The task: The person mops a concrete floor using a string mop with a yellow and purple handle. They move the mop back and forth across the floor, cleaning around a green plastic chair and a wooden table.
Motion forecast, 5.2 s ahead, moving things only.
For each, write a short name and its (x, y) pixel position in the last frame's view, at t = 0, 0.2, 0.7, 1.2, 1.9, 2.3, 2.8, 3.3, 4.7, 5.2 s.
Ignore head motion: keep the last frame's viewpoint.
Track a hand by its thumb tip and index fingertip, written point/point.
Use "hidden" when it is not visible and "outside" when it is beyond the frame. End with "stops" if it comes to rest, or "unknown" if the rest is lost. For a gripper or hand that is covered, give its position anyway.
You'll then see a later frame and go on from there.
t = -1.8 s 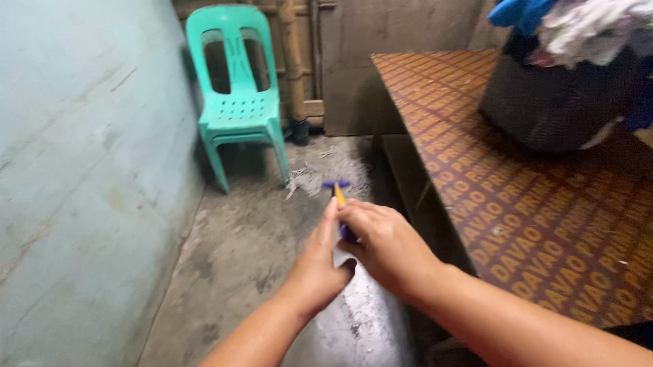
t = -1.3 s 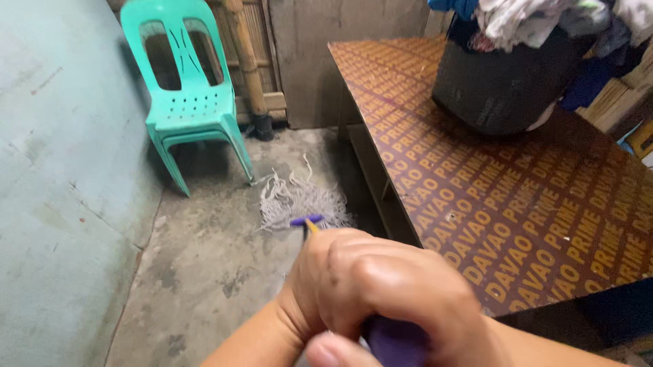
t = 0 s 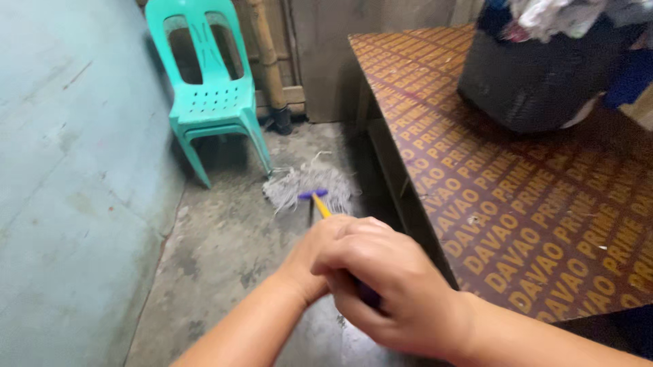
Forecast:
string mop with yellow and purple handle: (316, 198) (308, 178) (307, 194) (296, 209) (287, 201) (267, 250) (276, 203) (174, 296) (293, 296) (315, 365)
left hand: (369, 258)/(375, 245) (333, 261)/(332, 233) (348, 234)/(353, 205) (359, 252)/(363, 226) (333, 267)/(330, 225) (366, 308)/(376, 286) (311, 231)/(317, 224) (314, 355)/(332, 332) (332, 357)/(335, 340) outside
right hand: (332, 282)/(323, 269) (319, 271)/(313, 261) (318, 247)/(322, 205) (330, 252)/(322, 234) (308, 237)/(303, 219) (267, 342)/(255, 311) (249, 251)/(248, 243) outside outside outside/(324, 337)

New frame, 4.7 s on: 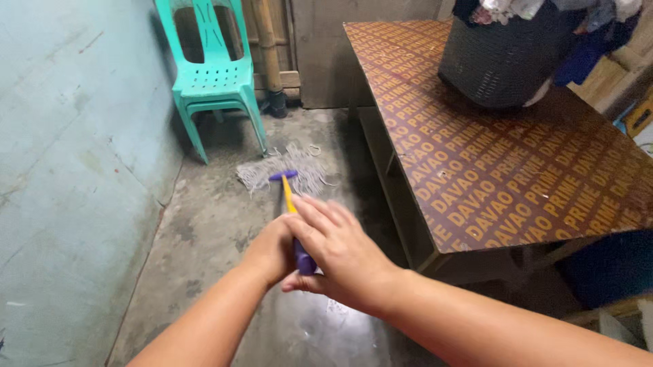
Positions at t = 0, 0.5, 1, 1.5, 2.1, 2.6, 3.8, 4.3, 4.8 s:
string mop with yellow and purple handle: (286, 183) (300, 200) (282, 199) (276, 170) (259, 248) (232, 214) outside (143, 169) (152, 174)
left hand: (314, 244)/(318, 234) (330, 236)/(313, 232) (335, 231)/(317, 236) (309, 209)/(311, 207) (358, 267)/(353, 256) (286, 269)/(264, 210) (152, 277)/(118, 195) (124, 294)/(71, 227) (167, 269)/(124, 205)
right hand: (286, 289)/(289, 216) (315, 258)/(308, 200) (285, 265)/(289, 261) (320, 246)/(299, 199) (289, 338)/(331, 320) (274, 277)/(278, 266) outside/(5, 282) (179, 189)/(183, 187) (172, 215)/(184, 209)

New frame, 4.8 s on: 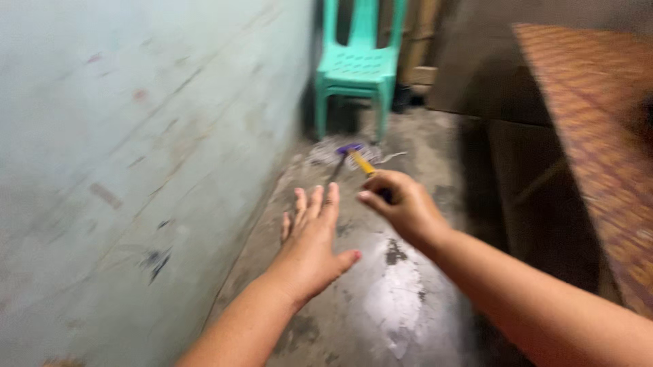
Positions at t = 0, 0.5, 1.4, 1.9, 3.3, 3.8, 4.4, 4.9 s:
string mop with yellow and purple handle: (354, 154) (385, 211) (329, 209) (317, 262) outside outside (367, 314) (340, 243)
left hand: (358, 256)/(331, 179) (375, 251)/(361, 175) (372, 283)/(374, 237) (406, 275)/(421, 283) outside outside (394, 344)/(405, 310) (308, 343)/(294, 269)
right hand: (363, 201)/(371, 196) (369, 265)/(380, 253) (343, 268)/(340, 257) outside/(321, 353) outside outside outside (371, 340)/(372, 322)

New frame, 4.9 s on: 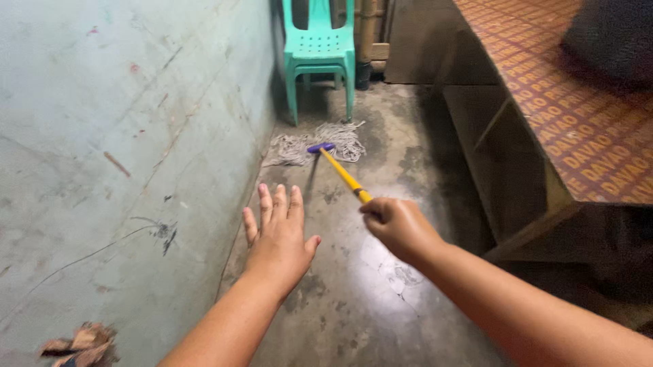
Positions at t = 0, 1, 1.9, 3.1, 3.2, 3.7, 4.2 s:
string mop with yellow and purple handle: (326, 155) (306, 160) (605, 200) (463, 226) (491, 225) (441, 191) (407, 224)
left hand: (318, 240)/(294, 186) (341, 235)/(327, 177) (587, 250)/(601, 230) (502, 247)/(492, 226) (526, 246)/(520, 226) (471, 235)/(469, 220) (492, 297)/(497, 277)
right hand: (365, 219)/(363, 211) (350, 228)/(347, 217) outside outside outside (582, 262)/(572, 251) outside/(623, 281)

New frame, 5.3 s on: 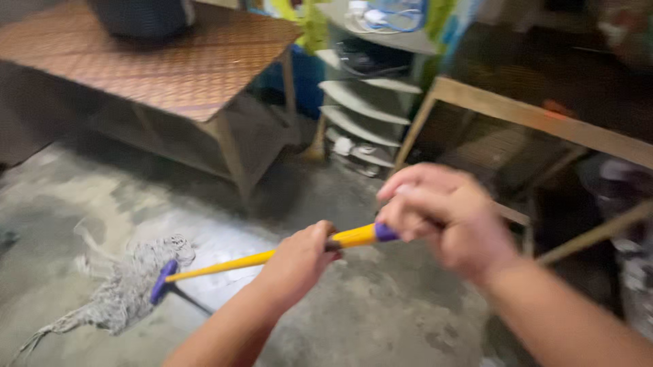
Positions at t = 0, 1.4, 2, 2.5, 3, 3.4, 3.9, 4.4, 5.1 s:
string mop with yellow and purple handle: (179, 277) (92, 260) (146, 226) (177, 231) (316, 301) outside outside outside outside
left hand: (340, 255)/(332, 240) (242, 279)/(240, 260) (283, 261)/(276, 245) (276, 268)/(270, 253) (423, 311)/(409, 288) (363, 343)/(346, 319) (241, 364)/(230, 352) (377, 340)/(367, 316) (265, 342)/(255, 318)
right hand: (409, 190)/(390, 195) (283, 238)/(272, 253) (350, 256)/(347, 245) (323, 273)/(311, 279) outside outside outside outside outside

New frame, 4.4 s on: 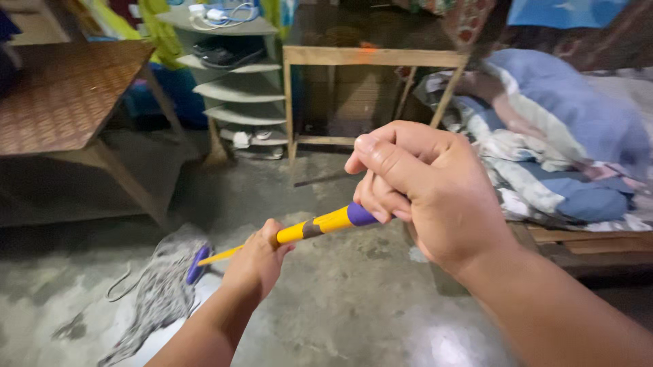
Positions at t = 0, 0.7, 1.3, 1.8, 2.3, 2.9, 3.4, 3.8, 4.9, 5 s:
string mop with yellow and purple handle: (208, 260) outside outside (147, 255) (28, 336) outside (108, 300) (212, 231) (104, 328) (115, 298)
left hand: (291, 245)/(280, 236) (202, 285)/(187, 274) (169, 312)/(155, 304) (265, 245)/(253, 238) (211, 272)/(196, 265) outside (227, 265)/(217, 261) (283, 214)/(273, 209) (222, 268)/(213, 267) (230, 249)/(218, 247)
right hand: (368, 144)/(359, 171) (182, 141)/(182, 177) (174, 209)/(171, 233) (308, 132)/(296, 169) (223, 118)/(217, 153) (38, 258)/(48, 285) (271, 135)/(266, 159) (360, 69)/(351, 94) (262, 105)/(258, 130) (273, 79)/(266, 109)

